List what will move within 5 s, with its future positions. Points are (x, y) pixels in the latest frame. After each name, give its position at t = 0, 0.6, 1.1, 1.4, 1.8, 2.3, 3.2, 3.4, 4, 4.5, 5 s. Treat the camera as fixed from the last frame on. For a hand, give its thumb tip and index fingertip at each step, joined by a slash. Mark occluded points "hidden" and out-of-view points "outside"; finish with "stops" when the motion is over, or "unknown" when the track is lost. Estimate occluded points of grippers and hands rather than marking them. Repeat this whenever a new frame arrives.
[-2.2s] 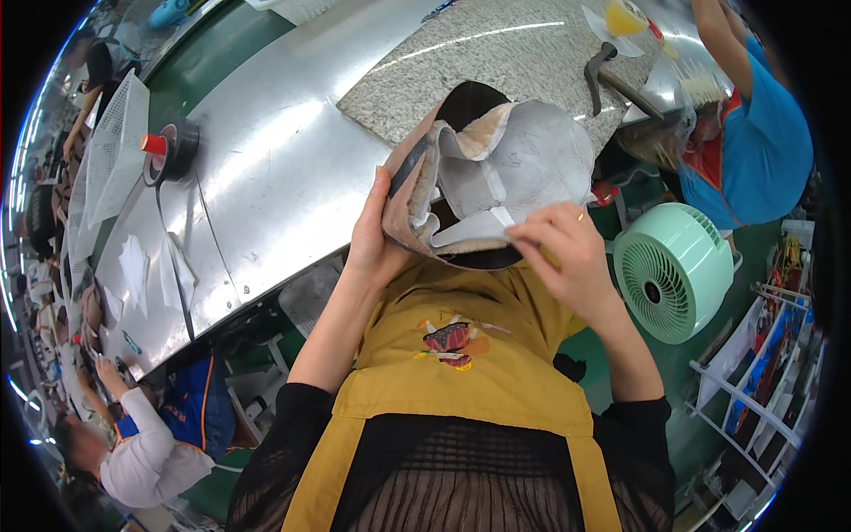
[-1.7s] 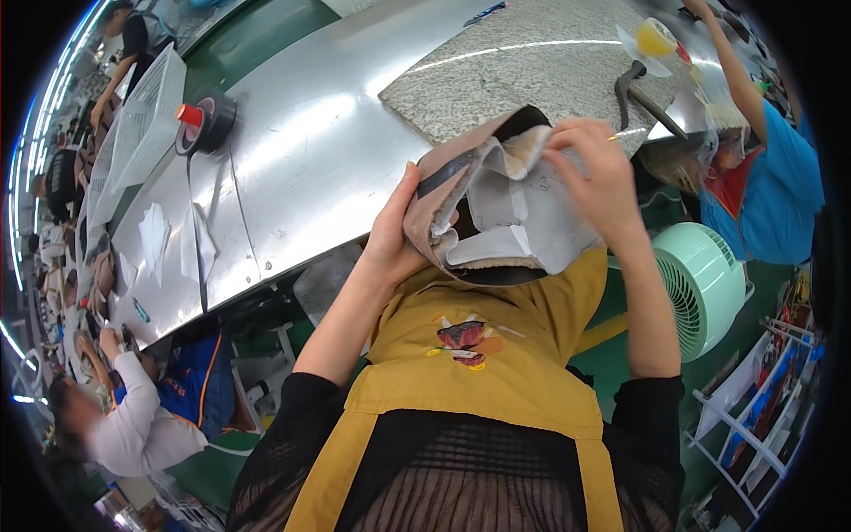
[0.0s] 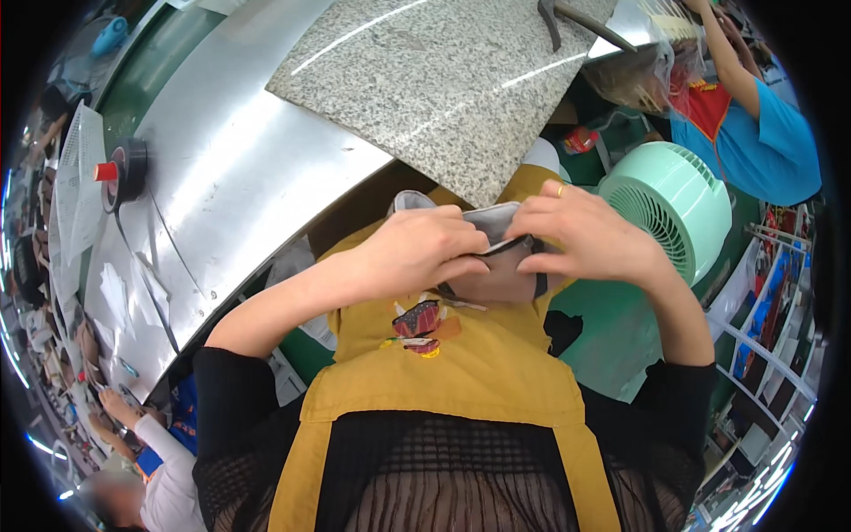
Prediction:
brown leather shoe upper with gray lining: (495, 263) (514, 291) (495, 266) (491, 239) (502, 222) (507, 226) (506, 224) (506, 223) (504, 227) (499, 222) (498, 222)
cobbler's hammer: (558, 11) (558, 11) (558, 11) (558, 11) (558, 11) (558, 11) (587, 69) (582, 204) (584, 200) (570, 208) (575, 193)
left hand: (478, 274)/(473, 253) (510, 266)/(510, 251) (480, 230)/(487, 220) (480, 200)/(482, 190) (493, 178)/(493, 173) (498, 179)/(495, 173) (488, 193)/(503, 183) (488, 190)/(502, 181) (475, 200)/(500, 183) (469, 193)/(489, 178) (463, 197)/(484, 184)
right hand: (529, 266)/(523, 239) (540, 265)/(544, 250) (529, 231)/(530, 223) (527, 194)/(530, 191) (527, 174)/(530, 170) (528, 181)/(529, 173) (590, 93)/(585, 101) (571, 218)/(558, 177) (563, 213)/(553, 175) (555, 225)/(540, 184) (554, 222)/(538, 177)

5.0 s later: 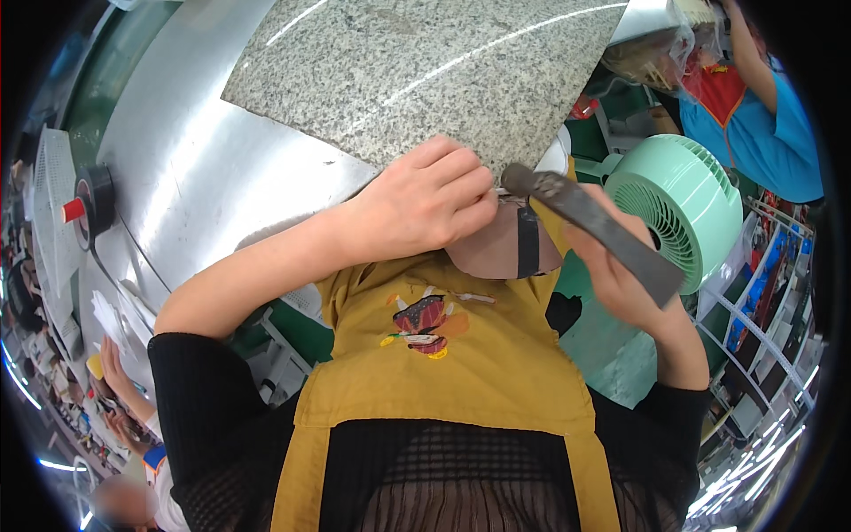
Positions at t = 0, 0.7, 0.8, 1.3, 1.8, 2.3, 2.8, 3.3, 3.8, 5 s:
brown leather shoe upper with gray lining: (503, 241) (498, 240) (497, 241) (484, 241) (489, 240) (499, 242) (493, 249) (492, 244) (479, 245) (500, 236)
cobbler's hammer: (594, 225) (578, 231) (602, 222) (544, 257) (561, 231) (588, 223) (559, 254) (569, 249) (536, 268) (591, 233)
left hand: (463, 210)/(487, 196) (448, 213)/(477, 197) (448, 212)/(476, 197) (441, 213)/(458, 200) (439, 212)/(453, 204) (461, 210)/(472, 200) (451, 215)/(477, 202) (442, 214)/(465, 201) (440, 217)/(460, 203) (462, 208)/(477, 193)
right hand: (566, 249)/(553, 199) (554, 245)/(540, 206) (552, 245)/(537, 205) (538, 253)/(513, 205) (535, 249)/(515, 202) (553, 233)/(542, 215) (550, 267)/(539, 214) (547, 259)/(534, 213) (530, 265)/(518, 219) (568, 237)/(556, 213)

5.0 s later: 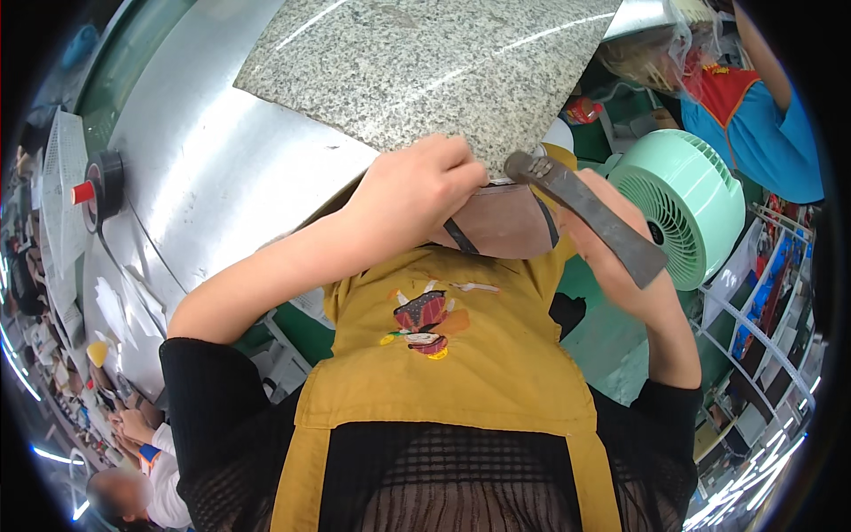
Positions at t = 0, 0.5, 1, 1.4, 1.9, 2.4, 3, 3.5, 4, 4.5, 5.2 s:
brown leather shoe upper with gray lining: (500, 219) (496, 223) (496, 225) (486, 224) (489, 222) (494, 223) (488, 227) (483, 227) (477, 229) stops
cobbler's hammer: (589, 210) (563, 229) (567, 223) (552, 234) (590, 195) (608, 193) (580, 216) (552, 223) (548, 230) (565, 212) (550, 218)
left hand: (462, 192)/(476, 178) (454, 202)/(476, 184) (444, 209)/(467, 191) (444, 196)/(456, 185) (453, 190)/(455, 180) (481, 177)/(476, 169) (446, 200)/(477, 183) (446, 191)/(469, 177) (439, 196)/(464, 180) (434, 197)/(453, 183) (433, 194)/(443, 183)
right hand: (566, 216)/(554, 193) (555, 238)/(537, 187) (544, 250)/(527, 202) (537, 238)/(520, 196) (556, 212)/(546, 191) (581, 207)/(562, 189) (562, 215)/(547, 196) (537, 231)/(532, 185) (538, 225)/(517, 193) (547, 232)/(519, 186) (530, 232)/(510, 193)

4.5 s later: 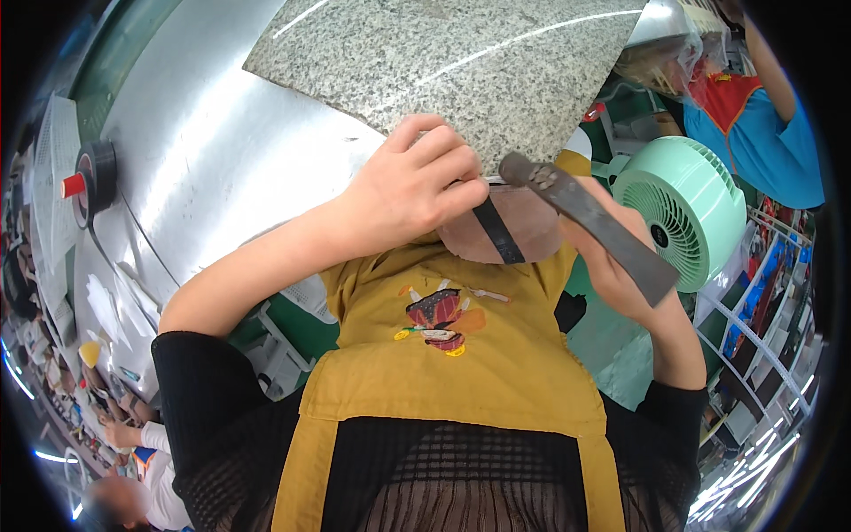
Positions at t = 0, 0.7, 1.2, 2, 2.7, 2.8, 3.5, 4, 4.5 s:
brown leather shoe upper with gray lining: (500, 225) (496, 226) (509, 228) (517, 217) (525, 220) (525, 220) (519, 222) (506, 221) (520, 267)
cobbler's hammer: (592, 218) (578, 223) (621, 193) (618, 205) (608, 216) (612, 217) (595, 209) (583, 227) (601, 180)
left hand: (456, 196)/(478, 182) (455, 193)/(467, 181) (474, 198)/(477, 186) (483, 189)/(501, 173) (478, 194)/(500, 183) (478, 194)/(501, 185) (466, 205)/(487, 188) (468, 190)/(471, 187) (495, 234)/(504, 225)
right hand: (572, 237)/(548, 190) (557, 236)/(539, 196) (591, 213)/(577, 183) (592, 208)/(581, 189) (570, 223)/(553, 188) (568, 226)/(551, 189) (567, 219)/(547, 181) (561, 224)/(540, 192) (543, 221)/(546, 198)

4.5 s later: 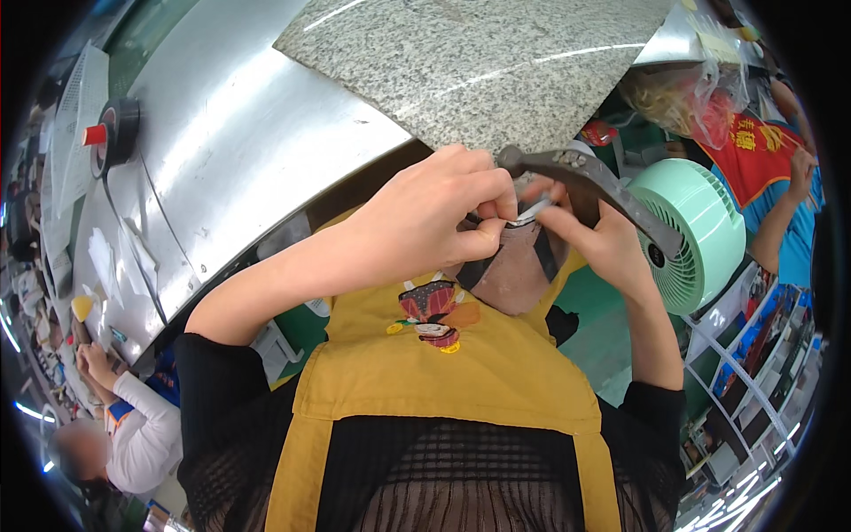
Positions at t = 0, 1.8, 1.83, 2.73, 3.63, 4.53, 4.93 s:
brown leather shoe upper with gray lining: (511, 259) (505, 205) (506, 206) (493, 206) (494, 206) (494, 218) (501, 222)
cobbler's hammer: (597, 184) (613, 200) (605, 208) (578, 206) (592, 201) (596, 213) (584, 218)
left hand: (488, 222)/(497, 214) (470, 179)/(497, 165) (470, 179)/(497, 165) (452, 182)/(480, 161) (452, 179)/(476, 168) (487, 177)/(498, 172) (475, 190)/(496, 178)
right hand: (538, 218)/(542, 197) (571, 202)/(568, 171) (568, 204)/(565, 172) (553, 214)/(543, 179) (549, 207)/(539, 169) (573, 215)/(568, 190) (563, 213)/(554, 189)

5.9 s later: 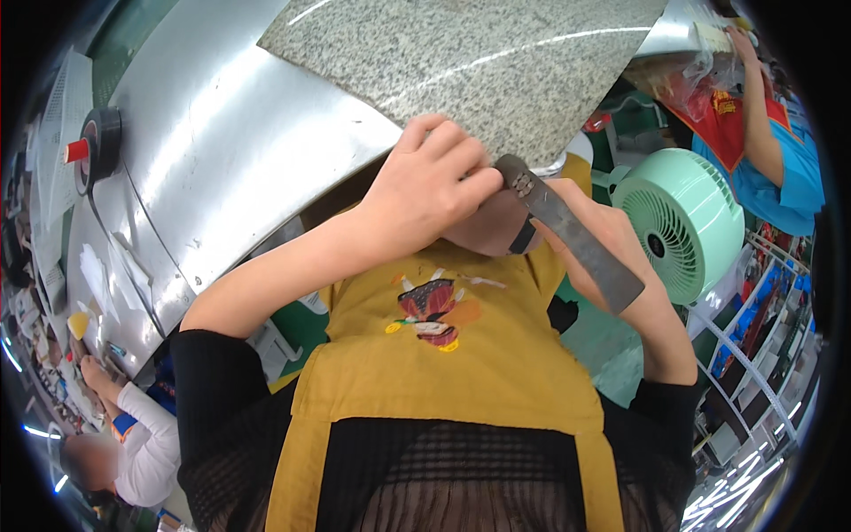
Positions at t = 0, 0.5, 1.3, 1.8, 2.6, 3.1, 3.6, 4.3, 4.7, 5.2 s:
brown leather shoe upper with gray lining: (495, 223) (500, 218) (503, 221) (508, 217) (521, 218) (511, 225) (513, 221) (505, 223) (488, 264) (487, 273)
cobbler's hammer: (568, 229) (609, 212) (593, 220) (640, 195) (630, 214) (583, 224) (616, 209) (606, 187) (568, 224) (614, 233)
left hand: (467, 187)/(482, 179) (476, 182)/(496, 173) (469, 189)/(485, 182) (488, 178)/(495, 174) (483, 193)/(496, 188) (477, 203)/(492, 188) (477, 203)/(493, 189) (479, 190)/(488, 183) (464, 234)/(487, 224) (454, 250)/(458, 235)
right hand: (547, 219)/(538, 186) (577, 213)/(573, 193) (567, 217)/(560, 189) (589, 215)/(585, 178) (581, 212)/(577, 186) (565, 219)/(556, 198) (571, 211)/(564, 184) (555, 213)/(550, 185) (521, 245)/(532, 220) (557, 249)/(573, 237)

